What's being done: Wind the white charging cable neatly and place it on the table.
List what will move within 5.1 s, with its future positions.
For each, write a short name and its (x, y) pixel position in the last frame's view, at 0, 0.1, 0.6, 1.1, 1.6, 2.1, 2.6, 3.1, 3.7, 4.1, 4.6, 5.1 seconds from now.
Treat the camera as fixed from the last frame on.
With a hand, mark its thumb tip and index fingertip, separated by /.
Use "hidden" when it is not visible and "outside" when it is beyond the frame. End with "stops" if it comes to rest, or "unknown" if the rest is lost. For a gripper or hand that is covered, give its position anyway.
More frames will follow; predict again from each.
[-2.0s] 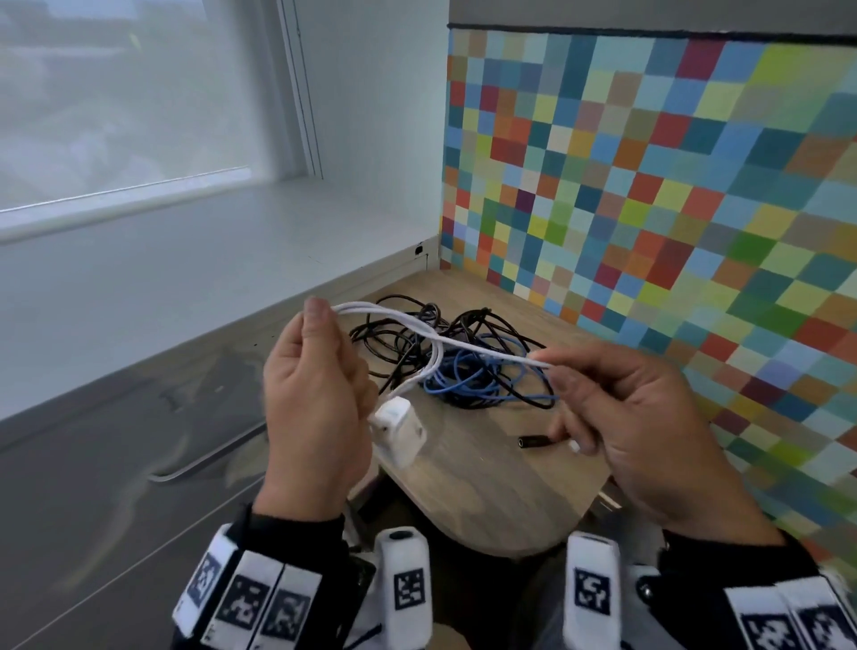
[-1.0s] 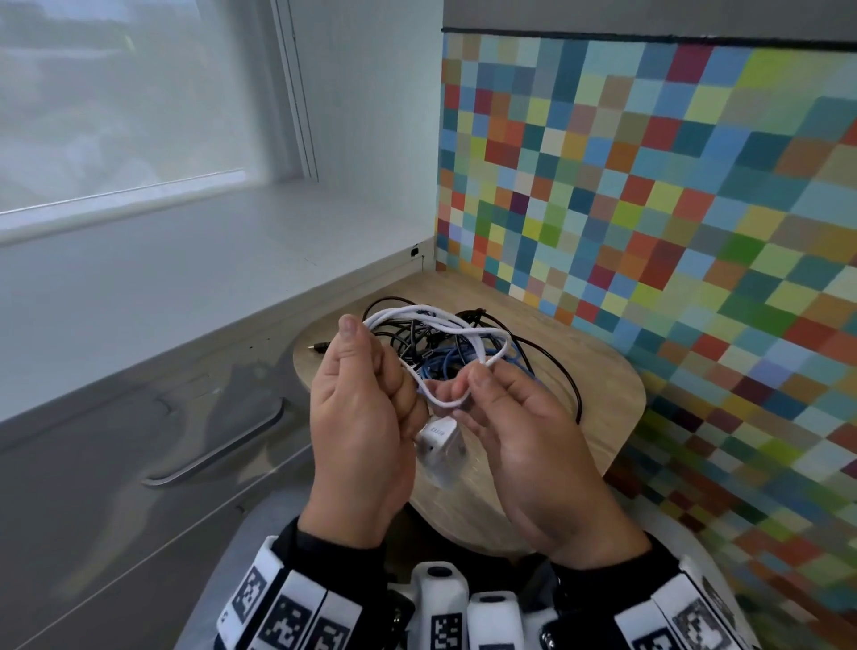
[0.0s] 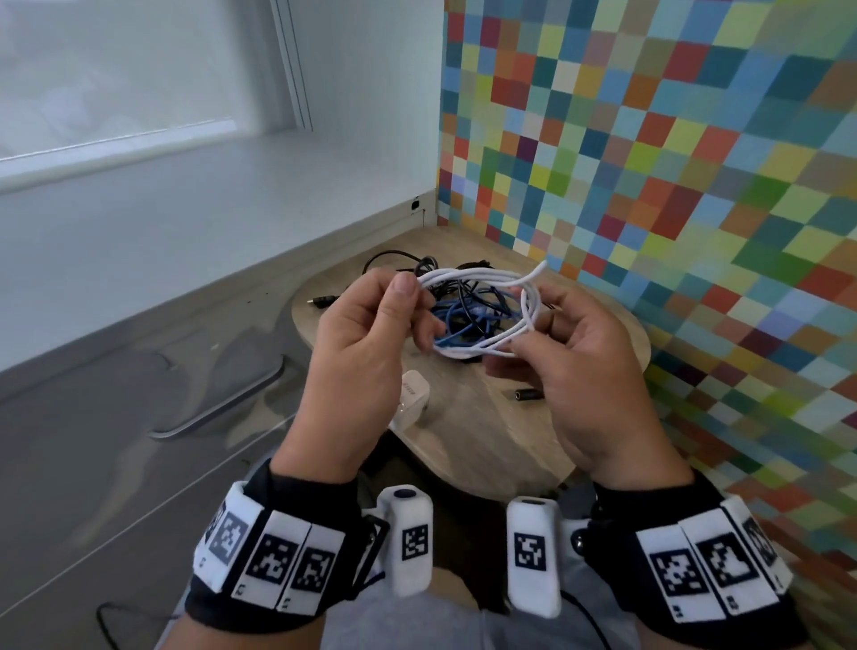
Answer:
white charging cable with plug adapter: (475, 276) (480, 278) (462, 274) (449, 230) (478, 230) (487, 247) (484, 236) (490, 266) (480, 275) (471, 230) (455, 229) (417, 202)
left hand: (398, 274)/(428, 306) (401, 279)/(433, 311) (405, 268)/(405, 337) (365, 251)/(403, 312) (398, 260)/(434, 320) (412, 282)/(436, 328) (407, 280)/(435, 317) (431, 294)/(449, 342) (422, 289)/(440, 327) (392, 268)/(426, 301) (394, 260)/(428, 285) (343, 259)/(381, 277)
right hand: (508, 336)/(504, 288) (511, 338)/(515, 290) (514, 337)/(516, 300) (481, 347)/(471, 339) (506, 333)/(494, 322) (545, 328)/(542, 344) (510, 344)/(513, 295) (537, 293)/(557, 205) (515, 311)/(515, 260) (533, 334)/(547, 317) (478, 363)/(466, 339) (500, 358)/(489, 350)

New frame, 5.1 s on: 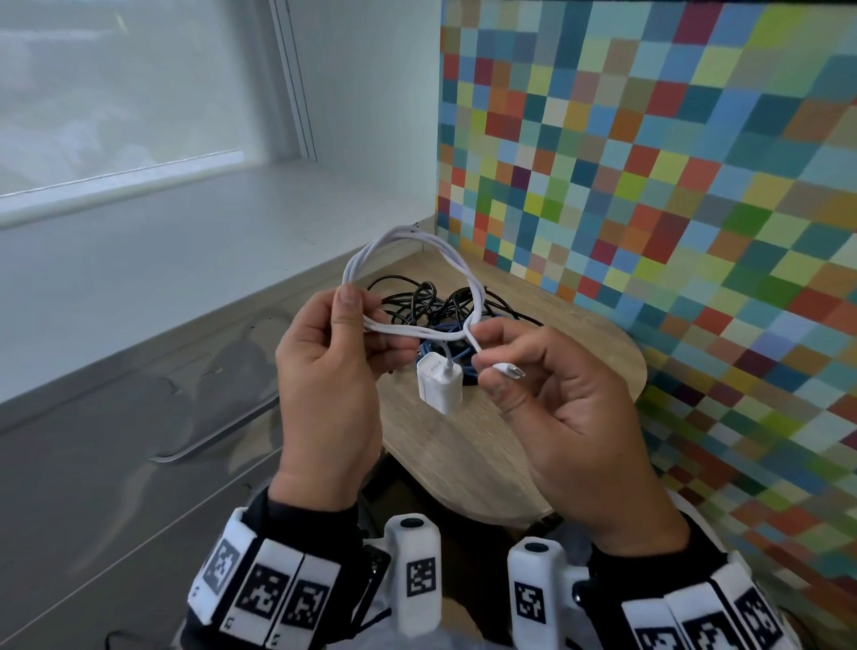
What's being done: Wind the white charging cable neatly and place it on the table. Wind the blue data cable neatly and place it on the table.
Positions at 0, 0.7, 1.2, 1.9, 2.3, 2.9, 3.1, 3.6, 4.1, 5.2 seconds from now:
white charging cable with plug adapter: (412, 235) (467, 247) (426, 230) (422, 240) (449, 230) (459, 267) stops
left hand: (343, 288)/(378, 304) (409, 305)/(439, 338) (362, 294)/(402, 317) (365, 299)/(386, 282) (397, 280)/(421, 266) (420, 252)/(421, 249) (419, 268)/(410, 276) (445, 258)/(438, 261) (429, 298)/(431, 296) (423, 349)/(428, 285)
right hand: (493, 383)/(483, 374) (476, 379)/(472, 379) (508, 360)/(525, 300) (499, 339)/(483, 323) (548, 296)/(544, 281) (525, 275)/(521, 256) (525, 278)/(521, 265) (504, 271)/(510, 273) (496, 313)/(491, 322) (479, 345)/(480, 357)

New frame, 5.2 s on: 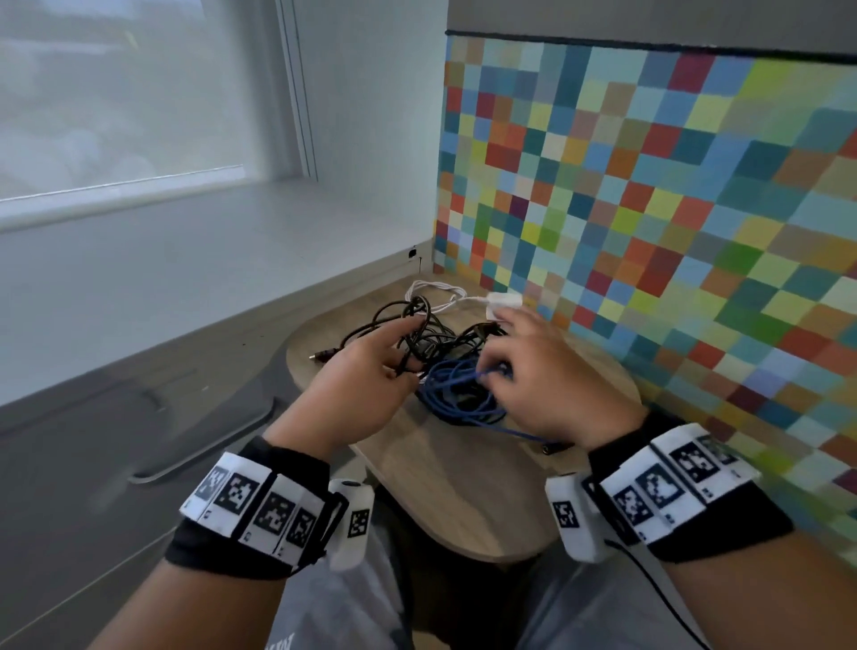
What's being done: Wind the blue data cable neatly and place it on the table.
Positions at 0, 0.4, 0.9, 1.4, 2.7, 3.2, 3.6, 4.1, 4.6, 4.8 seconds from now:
blue data cable: (459, 390) (517, 373) (541, 448) (512, 362) (494, 432) (481, 459) (484, 432) (533, 398) (486, 410) (475, 411)
left hand: (418, 375)/(425, 310) (470, 437)/(503, 326) (507, 461)/(523, 387) (481, 345)/(482, 343) (477, 429)/(461, 431) (435, 418)/(457, 408) (444, 412)/(461, 428) (359, 384)/(399, 351) (475, 425)/(480, 382) (457, 407)/(464, 393)
right hand: (475, 372)/(476, 385) (545, 268)/(524, 283) (596, 359)/(579, 359) (640, 363)/(620, 316) (509, 469)/(513, 410) (528, 484)/(498, 430) (514, 455)/(511, 422) (583, 407)/(556, 397) (537, 424)/(492, 394) (540, 426)/(497, 403)

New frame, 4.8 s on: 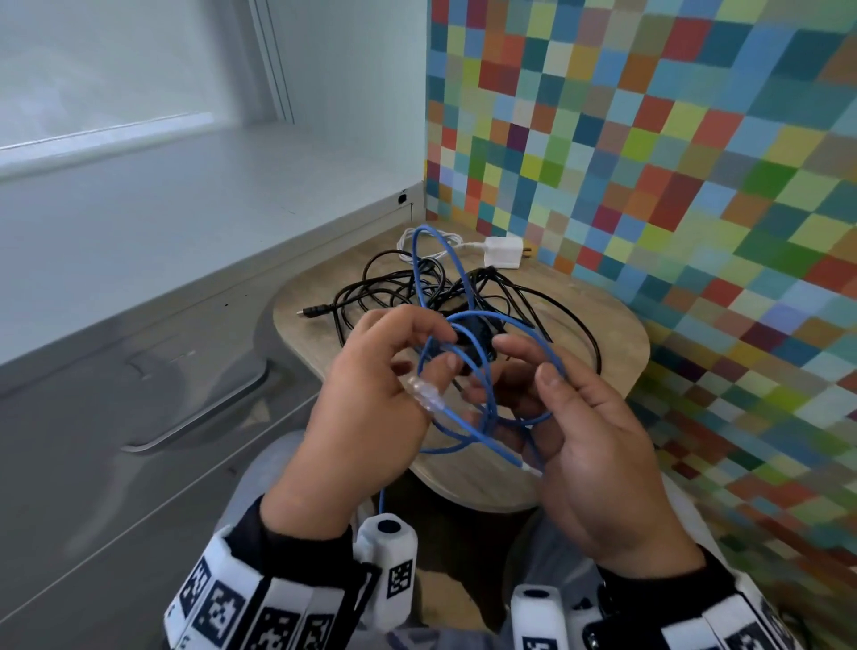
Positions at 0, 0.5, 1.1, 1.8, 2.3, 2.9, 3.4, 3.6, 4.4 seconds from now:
blue data cable: (475, 362) (493, 350) (482, 362) (493, 360) (480, 352) (468, 393) (477, 369) (483, 394) (488, 369)
left hand: (456, 358)/(463, 342) (459, 358)/(479, 332) (392, 342)/(396, 331) (469, 365)/(502, 331) (417, 338)/(423, 339) (427, 335)/(411, 325) (392, 328)/(397, 323) (376, 304)/(380, 326) (457, 398)/(453, 389)
right hand: (547, 374)/(499, 352) (509, 379)/(498, 342) (586, 348)/(575, 334) (510, 358)/(513, 348) (615, 345)/(616, 311) (642, 326)/(642, 327) (689, 319)/(673, 307) (657, 314)/(657, 311) (676, 300)/(649, 298)

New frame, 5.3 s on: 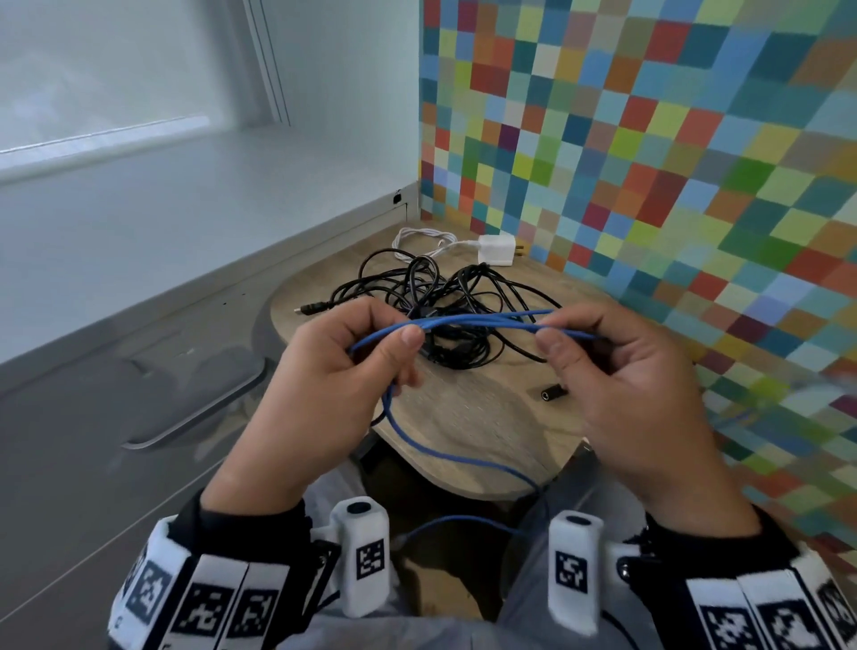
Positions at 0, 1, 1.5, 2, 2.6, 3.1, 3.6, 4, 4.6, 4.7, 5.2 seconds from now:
blue data cable: (471, 323) (477, 342) (493, 347) (480, 334) (477, 332) (511, 323) (491, 350) (510, 360) (536, 349) (537, 344) (446, 313)
left hand: (412, 328)/(413, 351) (334, 289)/(325, 317) (479, 372)/(467, 358) (411, 322)/(417, 338) (376, 301)/(390, 327) (213, 276)/(230, 290) (262, 283)/(267, 288) (411, 316)/(418, 327) (474, 409)/(455, 396) (436, 362)/(439, 362) (208, 267)/(212, 261)
right hand: (548, 338)/(538, 335) (586, 329)/(575, 346) (538, 333)/(533, 341) (549, 339)/(525, 325) (540, 341)/(559, 350) (718, 308)/(723, 315) (666, 328)/(654, 305) (602, 328)/(577, 308) (639, 318)/(626, 283) (655, 320)/(640, 283) (618, 333)/(596, 324)

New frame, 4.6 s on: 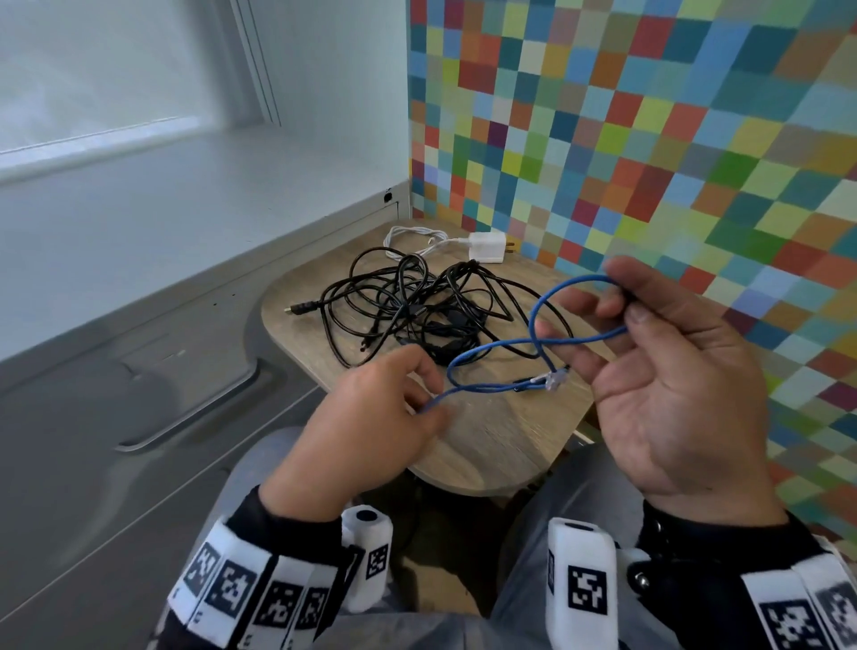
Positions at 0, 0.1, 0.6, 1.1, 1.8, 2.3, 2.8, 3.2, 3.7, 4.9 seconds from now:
blue data cable: (522, 344) (523, 340) (431, 310) (468, 275) (453, 389) (476, 351) (447, 312) (483, 344) (476, 354) (422, 266)
left hand: (462, 406)/(443, 393) (425, 359)/(427, 360) (191, 267)/(195, 261) (380, 308)/(397, 298) (356, 350)/(339, 360) (393, 347)/(382, 373) (359, 294)/(372, 298) (426, 363)/(418, 382) (440, 361)/(446, 374) (327, 285)/(347, 314)
right hand: (623, 312)/(607, 277) (638, 314)/(622, 277) (604, 328)/(581, 319) (519, 350)/(565, 257) (613, 330)/(599, 280) (537, 327)/(540, 360) (457, 427)/(501, 281) (582, 299)/(546, 320) (525, 343)/(530, 269) (488, 375)/(491, 322)

